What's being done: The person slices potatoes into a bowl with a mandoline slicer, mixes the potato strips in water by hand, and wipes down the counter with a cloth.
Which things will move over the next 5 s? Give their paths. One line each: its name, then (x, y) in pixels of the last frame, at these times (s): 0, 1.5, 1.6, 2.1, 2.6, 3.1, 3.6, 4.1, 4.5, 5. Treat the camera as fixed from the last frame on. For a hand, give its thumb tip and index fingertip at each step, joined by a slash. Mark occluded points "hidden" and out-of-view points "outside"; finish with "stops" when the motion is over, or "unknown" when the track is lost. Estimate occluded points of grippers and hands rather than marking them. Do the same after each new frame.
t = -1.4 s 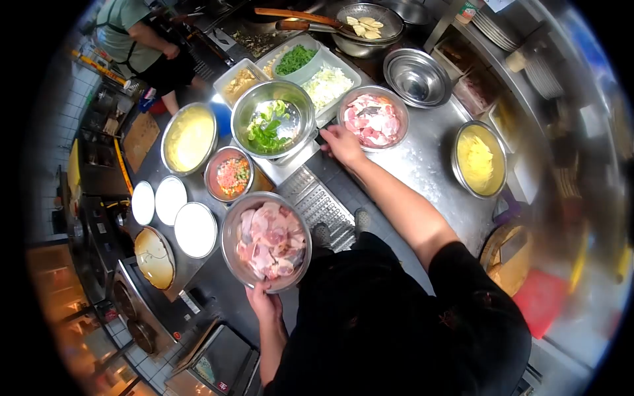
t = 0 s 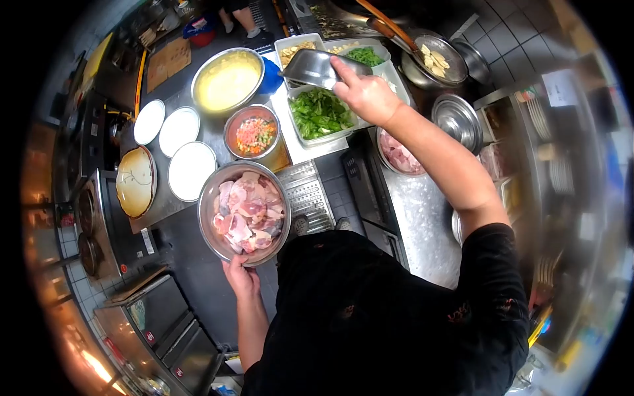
steel bowl of raw meat pieces: (245, 213) (322, 101) stops
large steel mixing bowl: (322, 69) (465, 128) (465, 128) (455, 125) (384, 165) (234, 258) (197, 256) (195, 262) (193, 257) (181, 238)
left hand: (244, 257)/(230, 237) (329, 186)/(324, 185) (333, 190)/(329, 190) (312, 201)/(310, 198) (333, 226)/(333, 216) (249, 287)/(236, 277) (202, 277)/(187, 271) (193, 285)/(181, 278) (189, 280)/(178, 274) (179, 257)/(171, 252)
right hand: (349, 91)/(347, 86) (461, 163)/(466, 165) (462, 162)/(466, 164) (464, 149)/(464, 154) (423, 183)/(424, 184) (278, 232)/(284, 226) (256, 226)/(259, 225) (210, 176)/(209, 169) (213, 172)/(217, 166) (220, 165)/(224, 161)

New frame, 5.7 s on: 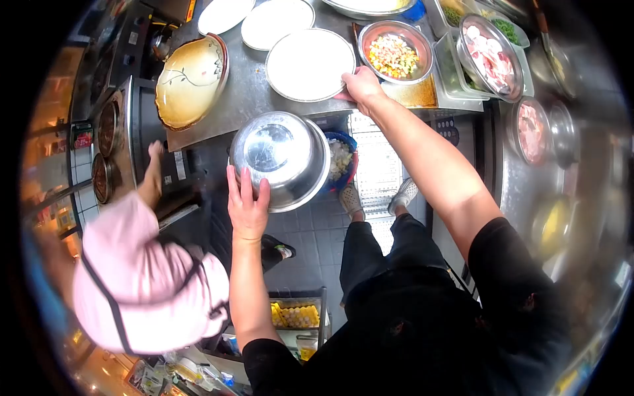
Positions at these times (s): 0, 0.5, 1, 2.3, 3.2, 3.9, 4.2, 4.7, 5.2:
large steel mixing bowl: (280, 160) (274, 186) (278, 194) (559, 196) (557, 121) (549, 103) (560, 110) hidden hidden
small steel bowl: (562, 134) (562, 134) (562, 134) (562, 134) (560, 135) (547, 124) (556, 130) stops
left hand: (258, 185)/(264, 177) (255, 217)/(241, 209) (294, 248)/(280, 229) (552, 223)/(548, 202) (556, 134)/(551, 121) (550, 115)/(540, 98) (562, 117)/(551, 98) (591, 148)/(579, 129) (571, 174)/(573, 159)
right hand: (342, 77)/(343, 75) (342, 75)/(342, 74) (446, 162)/(445, 152) (584, 202)/(580, 195) (564, 146)/(569, 150) (555, 148)/(554, 148) (566, 157)/(563, 153) (593, 182)/(594, 186) (556, 260)/(555, 259)

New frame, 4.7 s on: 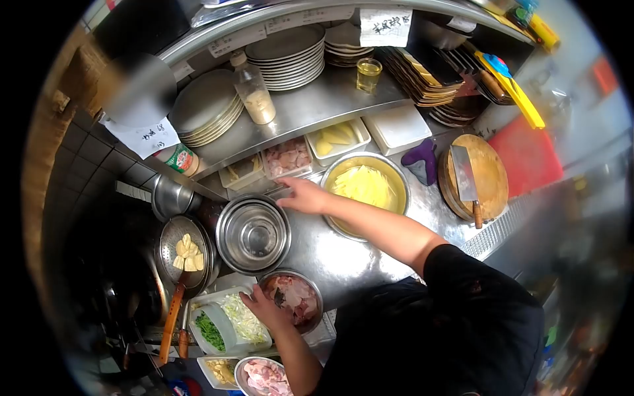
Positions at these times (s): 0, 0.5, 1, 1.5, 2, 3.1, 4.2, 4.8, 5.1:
steel bowl of raw meat with a dark piece: (292, 300) (292, 300) (292, 300) (292, 300) (292, 300) (288, 302) (307, 306) stops
left hand: (254, 286)/(246, 290) (302, 281)/(282, 276) (293, 247)/(278, 238) (281, 243)/(273, 244) (283, 243)/(277, 234) (310, 319)/(301, 315) (327, 327)/(315, 322) stops
right hand: (279, 203)/(280, 179) (405, 213)/(403, 202) (429, 229)/(427, 222) (410, 216)/(410, 211) (402, 206)/(410, 191) (370, 221)/(352, 209) (286, 258)/(268, 246) (285, 263)/(278, 250) (275, 260)/(273, 252)

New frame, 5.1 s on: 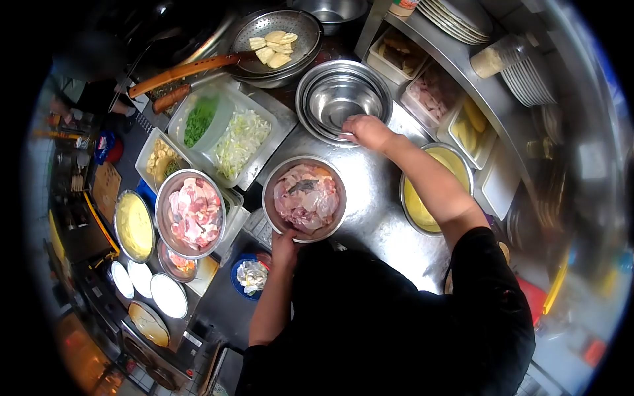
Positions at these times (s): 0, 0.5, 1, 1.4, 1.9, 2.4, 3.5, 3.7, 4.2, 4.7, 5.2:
steel bowl of raw meat with a dark piece: (305, 198) (302, 204) (296, 188) (307, 147) (340, 108) (342, 103) stops
small steel bowl: (344, 104) (431, 115) (504, 246) (471, 266) (452, 247) stops
steel bowl of potato strips in water: (437, 187) (437, 187) (437, 187) (437, 187) (428, 197) (409, 202) (292, 202) (283, 190) (286, 183) stops
round white plate: (460, 9) (460, 9) (460, 9) (460, 9) (460, 9) (460, 9) (460, 9) (460, 9) (450, 14) (477, 5) (481, 11)
left hand: (297, 232)/(292, 217) (293, 238)/(287, 224) (282, 231)/(281, 214) (293, 196)/(292, 175) (319, 123)/(306, 128) (368, 221)/(364, 212) (276, 245)/(273, 236) (270, 236)/(267, 233) (272, 231)/(270, 226) stops
right hand: (342, 140)/(347, 133) (458, 133)/(452, 133) (501, 251)/(497, 248) (444, 262)/(456, 259) (427, 238)/(423, 235) (410, 242)/(412, 237) (477, 54)/(471, 48) (478, 35)/(477, 36) (480, 23)/(472, 21) (480, 12)/(476, 9) (500, 17)/(490, 30)

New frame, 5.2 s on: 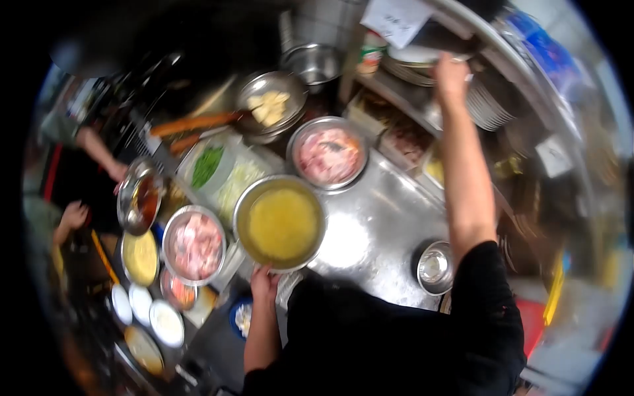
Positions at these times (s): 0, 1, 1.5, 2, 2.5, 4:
small steel bowl: (435, 267) (435, 267) (435, 267) (445, 269) (419, 248) (453, 295)
steel bowl of potato strips in water: (280, 223) (290, 253) (283, 230) (286, 221) (292, 227) (293, 228)
round white plate: (424, 53) (340, 239) hidden hidden hidden hidden
left hand: (270, 264)/(267, 258) (280, 293)/(277, 286) (277, 271)/(275, 265) (271, 260)/(274, 255) (274, 253)/(277, 251) (449, 306)/(452, 298)
right hand: (442, 54)/(437, 68) (353, 249)/(353, 243) (355, 229)/(350, 227) (430, 290)/(425, 292) (411, 276)/(414, 274) (471, 331)/(468, 324)

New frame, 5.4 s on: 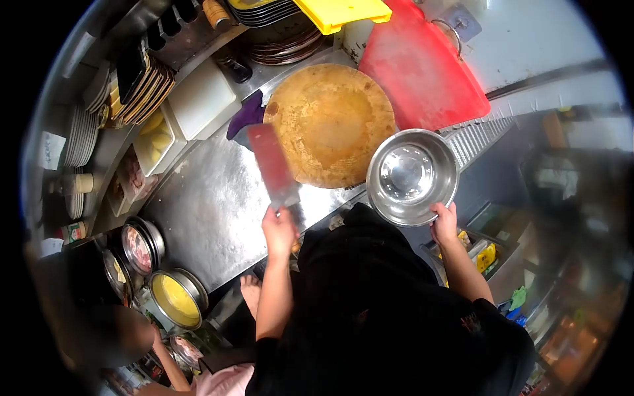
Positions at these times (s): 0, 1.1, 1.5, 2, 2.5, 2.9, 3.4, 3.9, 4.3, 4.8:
small steel bowl: (412, 177) (390, 144) (362, 117) (382, 121) (383, 129) (370, 119) (371, 120) (363, 129) (359, 135) (373, 129)
cleaver with wooden handle: (273, 166) (267, 181) (255, 163) (305, 111) (311, 113) stops
purple and grey cloth: (246, 119) (246, 119) (246, 119) (246, 119) (251, 126) (205, 190) (219, 256) (184, 233) (193, 227) (199, 192)
left hand: (284, 207)/(289, 206) (292, 212)/(293, 209) (281, 200)/(271, 192) (304, 156)/(298, 147) (240, 141)/(238, 146) (182, 205)/(183, 196) (176, 257)/(172, 257) (144, 216)/(138, 215) (160, 200)/(150, 208) (200, 155)/(183, 158)
right hand: (433, 205)/(431, 197) (414, 169)/(413, 165) (386, 139)/(383, 136) (402, 144)/(402, 143) (405, 152)/(405, 150) (393, 138)/(392, 137) (394, 139)/(392, 136) (385, 153)/(388, 152) (383, 162)/(385, 162) (397, 153)/(397, 151)

